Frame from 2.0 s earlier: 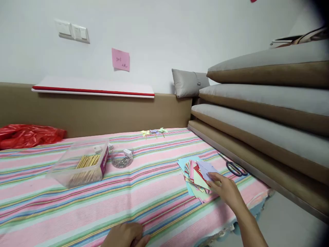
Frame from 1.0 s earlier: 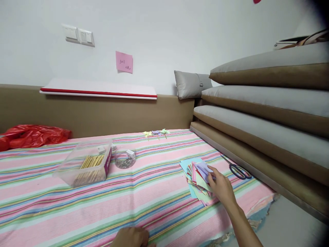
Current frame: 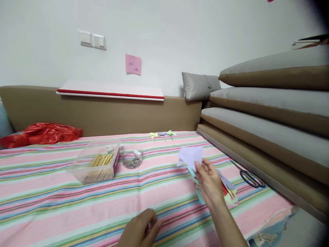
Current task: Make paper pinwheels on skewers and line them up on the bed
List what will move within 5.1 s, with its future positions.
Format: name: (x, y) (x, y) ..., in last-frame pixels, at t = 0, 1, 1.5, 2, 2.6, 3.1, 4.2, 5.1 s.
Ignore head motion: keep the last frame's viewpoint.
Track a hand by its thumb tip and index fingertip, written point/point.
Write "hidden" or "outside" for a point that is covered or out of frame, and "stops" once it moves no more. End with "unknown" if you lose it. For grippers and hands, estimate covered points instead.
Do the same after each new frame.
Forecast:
lavender pinwheel paper: (191, 156) (134, 187) (134, 188) (139, 186) (139, 193) (142, 187) (140, 191) (147, 184)
left hand: (160, 218)/(157, 227) (128, 190)/(130, 186) (127, 191)/(128, 187) (132, 192)/(134, 184) (138, 197)/(136, 188) (141, 197)/(138, 189) (144, 196)/(141, 187) (147, 197)/(148, 189)
right hand: (196, 163)/(198, 160) (158, 186)/(155, 184) unknown

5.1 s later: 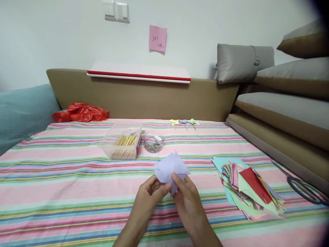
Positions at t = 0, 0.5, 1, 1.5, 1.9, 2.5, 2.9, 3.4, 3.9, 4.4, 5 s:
lavender pinwheel paper: (172, 169) (166, 171) (169, 180) (164, 179) (162, 180) (166, 178) (166, 179) (167, 179) (172, 182) (178, 176) (170, 178)
left hand: (172, 183)/(172, 174) (165, 175)/(165, 170) (169, 181)/(170, 176) (163, 177)/(161, 185) (160, 176)/(160, 182) (166, 179)/(158, 191) (166, 180)/(162, 192) (167, 181)/(166, 187) (168, 183)/(167, 189) (173, 187)/(171, 175) (168, 179)/(167, 174)
right hand: (175, 173)/(174, 164) (176, 173)/(176, 168) (171, 180)/(167, 179) (176, 176)/(177, 165) (176, 190)/(168, 189) (171, 186)/(170, 191) (170, 185)/(171, 190) (170, 183)/(175, 185) (171, 183)/(167, 181) (178, 176)/(174, 171) (170, 180)/(169, 174)

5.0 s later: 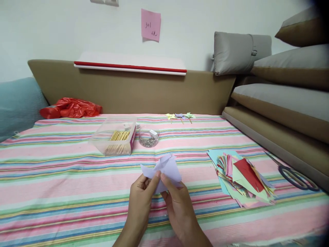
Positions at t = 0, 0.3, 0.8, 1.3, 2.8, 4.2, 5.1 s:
lavender pinwheel paper: (163, 172) (161, 175) (162, 177) (163, 178) (164, 178) (157, 179) (158, 177)
left hand: (161, 173)/(161, 168) (158, 171)/(161, 165) (163, 174)/(164, 169) (163, 177)/(164, 175) (161, 174)/(165, 168) (157, 174)/(161, 173) (159, 175)/(164, 171)
right hand: (163, 174)/(163, 169) (170, 170)/(165, 173) (165, 176)/(162, 174) (165, 175)/(162, 174) (165, 175)/(162, 173) (170, 194)/(160, 192) (165, 182)/(166, 182)

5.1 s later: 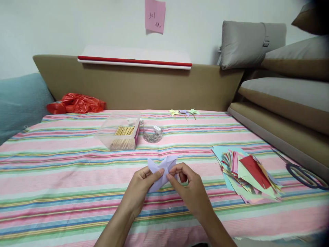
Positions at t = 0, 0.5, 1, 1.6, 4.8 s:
lavender pinwheel paper: (162, 171) (163, 171) (165, 169) (168, 177) (161, 164)
left hand: (164, 169)/(168, 166) (165, 168)/(168, 165) (164, 167)/(167, 163) (170, 176)/(168, 171) (160, 162)/(160, 167)
right hand: (170, 176)/(171, 176) (170, 175)/(167, 177) (175, 166)/(177, 161) (168, 177)/(165, 177) (187, 167)/(186, 153)

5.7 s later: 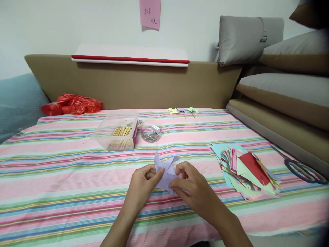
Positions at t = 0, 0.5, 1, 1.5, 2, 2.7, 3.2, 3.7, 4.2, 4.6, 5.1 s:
lavender pinwheel paper: (166, 174) (164, 175) (163, 175) (164, 181) (166, 175) (163, 166) stops
left hand: (166, 169)/(157, 181) (166, 172)/(159, 183) (165, 172)/(160, 181) (167, 176)/(165, 185) (166, 172)/(163, 181) (165, 168)/(164, 175) (166, 168)/(166, 172) (165, 167)/(166, 167) (165, 167)/(165, 166) (164, 166)/(165, 162) (166, 168)/(167, 160)
right hand: (177, 183)/(170, 188) (175, 186)/(168, 191) (172, 190)/(167, 192) (172, 195)/(171, 197) (171, 192)/(170, 195) (173, 174)/(173, 169) (172, 173)/(167, 174) (171, 172)/(168, 173) (169, 171)/(170, 172) (170, 170)/(171, 171) (171, 168)/(177, 170)

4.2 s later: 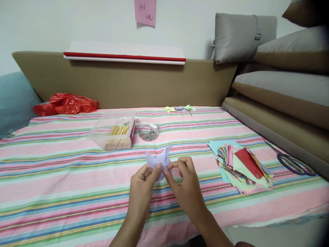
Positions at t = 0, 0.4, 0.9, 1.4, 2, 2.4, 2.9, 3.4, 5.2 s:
lavender pinwheel paper: (160, 163) (160, 163) (161, 163) (164, 164) (166, 167) (166, 167) (166, 167) (168, 170) (140, 167)
left hand: (162, 166)/(163, 164) (161, 164)/(162, 160) (164, 166)/(165, 158) (164, 165)/(166, 157) (168, 168)/(168, 169) (168, 168)/(164, 175) (166, 167)/(164, 174) (168, 169)/(162, 159) (138, 166)/(141, 176)
right hand: (167, 169)/(168, 169) (168, 168)/(169, 169) (169, 166)/(175, 168) (176, 162)/(172, 163) (173, 166)/(171, 167) (171, 167)/(172, 169) (173, 164)/(170, 171) (170, 168)/(175, 179) (145, 133)/(147, 130)

